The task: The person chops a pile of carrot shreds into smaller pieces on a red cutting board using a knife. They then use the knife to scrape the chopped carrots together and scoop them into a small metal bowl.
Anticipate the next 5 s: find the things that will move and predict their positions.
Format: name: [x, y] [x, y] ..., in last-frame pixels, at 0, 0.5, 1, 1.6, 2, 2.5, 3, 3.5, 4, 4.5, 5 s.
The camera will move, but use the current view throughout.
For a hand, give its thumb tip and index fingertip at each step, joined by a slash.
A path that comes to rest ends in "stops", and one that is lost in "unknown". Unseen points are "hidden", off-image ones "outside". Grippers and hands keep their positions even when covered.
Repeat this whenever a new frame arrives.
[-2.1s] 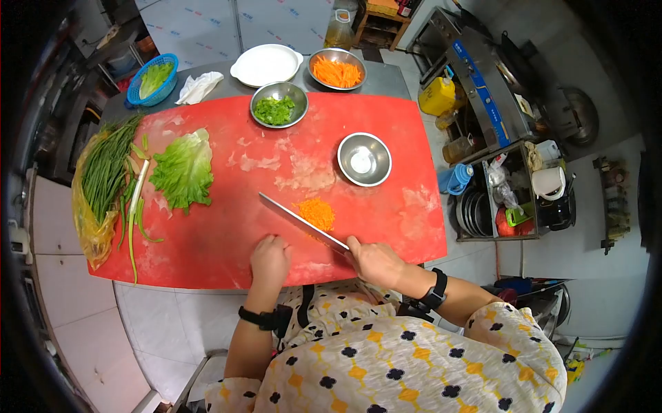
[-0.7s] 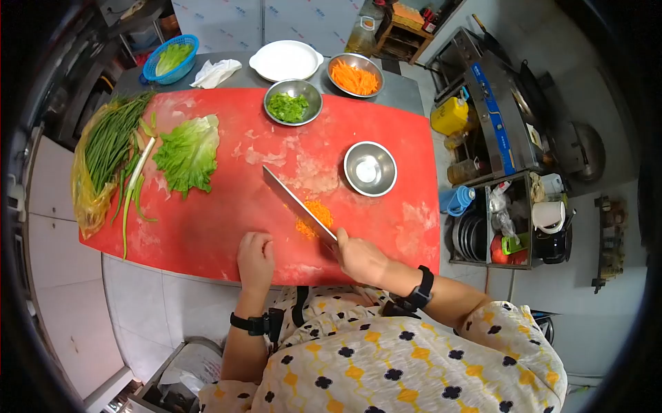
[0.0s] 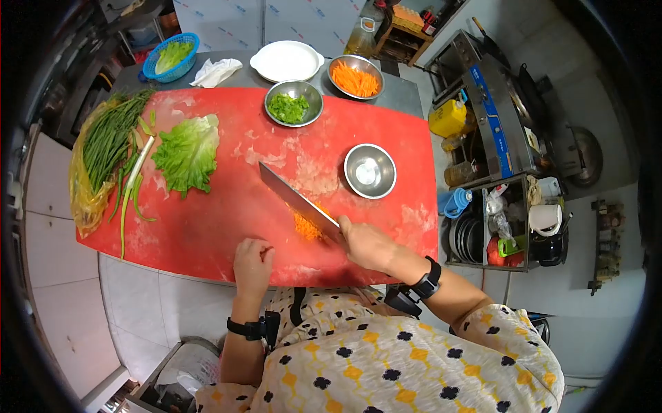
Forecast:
steel cleaver: [300, 201] [315, 192] [311, 195] [306, 203] [308, 197] [318, 184] [314, 191] [308, 195] [316, 194] [332, 188] [311, 196]
left hand: [269, 250]/[266, 247] [292, 236]/[289, 233] [261, 247]/[258, 245] [262, 249]/[259, 246] [263, 249]/[259, 246] [260, 248]/[256, 246] [258, 247]/[254, 245] [258, 247]/[255, 245] [259, 248]/[256, 245] [266, 248]/[263, 245] [264, 248]/[261, 245]
right hand: [342, 239]/[345, 230] [350, 232]/[359, 226] [346, 232]/[355, 227] [343, 242]/[350, 236] [344, 238]/[352, 232] [352, 226]/[360, 221] [348, 232]/[355, 228] [343, 237]/[352, 232] [347, 236]/[357, 231] [363, 234]/[369, 230] [346, 239]/[354, 234]

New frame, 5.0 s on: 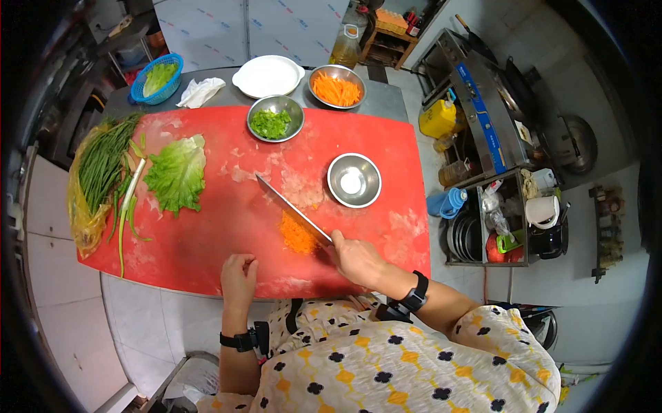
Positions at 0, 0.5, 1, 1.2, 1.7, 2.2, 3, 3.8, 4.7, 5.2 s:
steel cleaver: [295, 210] [293, 216] [295, 220] [313, 205] [320, 216] [345, 243] [300, 255] [346, 238] [329, 234] [357, 272]
left hand: [254, 262]/[251, 259] [245, 260]/[244, 257] [247, 256]/[247, 249] [263, 254]/[259, 235] [336, 294]/[330, 246] [321, 263]/[300, 218] [351, 299]/[350, 248] [280, 238]/[269, 213] [272, 225]/[268, 201] [297, 225]/[289, 197]
right hand: [331, 250]/[339, 245] [332, 254]/[339, 249] [332, 253]/[339, 247] [340, 241]/[341, 237] [346, 250]/[342, 247] [376, 273]/[371, 269] [359, 290]/[355, 282] [378, 291]/[376, 278] [362, 290]/[360, 279] [361, 313]/[356, 316]

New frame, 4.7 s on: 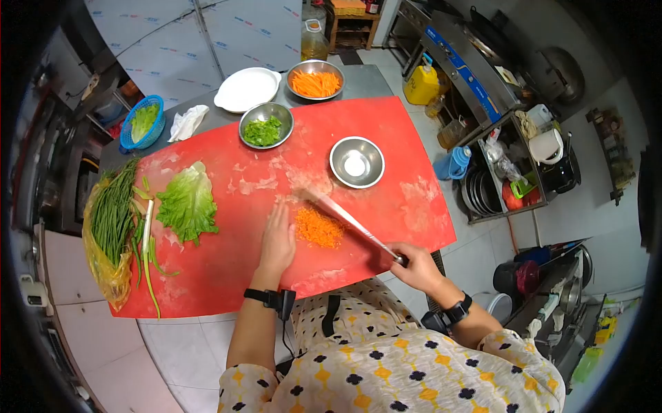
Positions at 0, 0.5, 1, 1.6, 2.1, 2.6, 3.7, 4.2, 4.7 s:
steel cleaver: [346, 219] [384, 250] [336, 241] [372, 210] [389, 181] [418, 183] [442, 163] stops
pile of finely chopped carrot: [319, 228] [319, 228] [314, 225] [349, 187] [357, 154] hidden [349, 160] stops
left hand: [290, 226]/[280, 205] [314, 219]/[299, 195] [336, 232]/[307, 204] [369, 189]/[342, 165] [386, 162]/[384, 152] [365, 154]/[362, 148] [372, 163]/[375, 145] [377, 160]/[379, 151] [376, 177]/[374, 171]
right hand: [392, 264]/[388, 253] [398, 288]/[394, 293] [354, 278]/[354, 287] [390, 245]/[390, 254] [411, 211]/[414, 217] [449, 217]/[450, 222] [464, 205]/[464, 211] [462, 200]/[460, 204] [466, 196]/[464, 200]

